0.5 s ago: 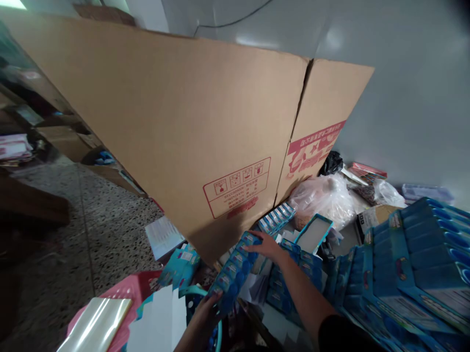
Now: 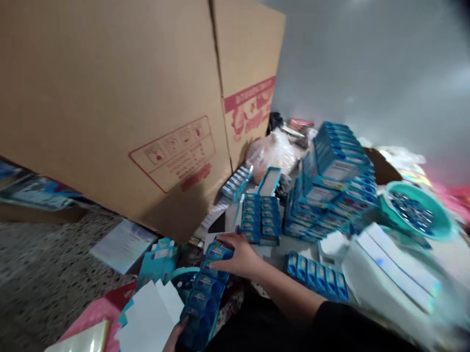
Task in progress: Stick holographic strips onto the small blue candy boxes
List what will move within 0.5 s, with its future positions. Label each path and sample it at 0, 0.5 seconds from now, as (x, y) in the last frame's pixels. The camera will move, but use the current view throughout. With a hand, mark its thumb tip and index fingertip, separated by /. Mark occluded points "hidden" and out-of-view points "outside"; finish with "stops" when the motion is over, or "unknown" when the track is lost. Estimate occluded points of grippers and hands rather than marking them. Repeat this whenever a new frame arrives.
row of blue candy boxes: (206, 293) (278, 332)
right hand: (209, 270)/(216, 239) (313, 332)/(314, 305)

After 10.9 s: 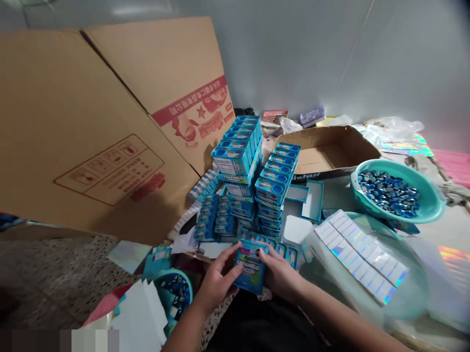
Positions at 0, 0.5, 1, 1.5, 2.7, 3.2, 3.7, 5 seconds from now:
single blue candy box: (250, 266) (206, 240) (201, 236) (211, 243) (216, 236) stops
left hand: (241, 266)/(240, 245) (193, 236)/(201, 244) (200, 254)/(198, 220) (212, 257)/(215, 240) (214, 243)/(219, 222) (215, 240)/(219, 221) (218, 240)/(217, 219) (194, 231)/(172, 229)
right hand: (258, 248)/(249, 241) (206, 251)/(208, 235) (216, 230)/(208, 233) (200, 259)/(207, 228) (224, 240)/(221, 232) (218, 240)/(217, 234) (219, 237)/(221, 237) (226, 234)/(226, 232)

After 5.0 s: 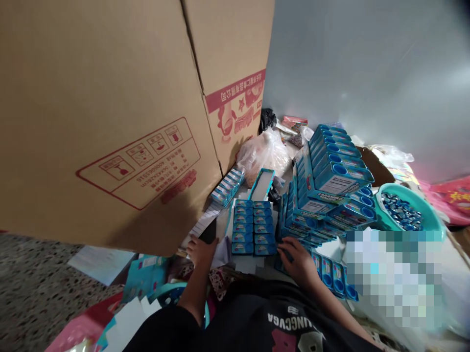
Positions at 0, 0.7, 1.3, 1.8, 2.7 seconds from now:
folded white paper sheet: (220, 254) (220, 254) (220, 254) (211, 273) (184, 228)
left hand: (216, 238)/(189, 235) (218, 243)/(211, 237) (215, 254)/(213, 243) (225, 275)/(223, 253) (188, 237)/(187, 224)
right hand: (282, 249)/(278, 247) (280, 252)/(276, 250) (278, 257)/(276, 254) stops

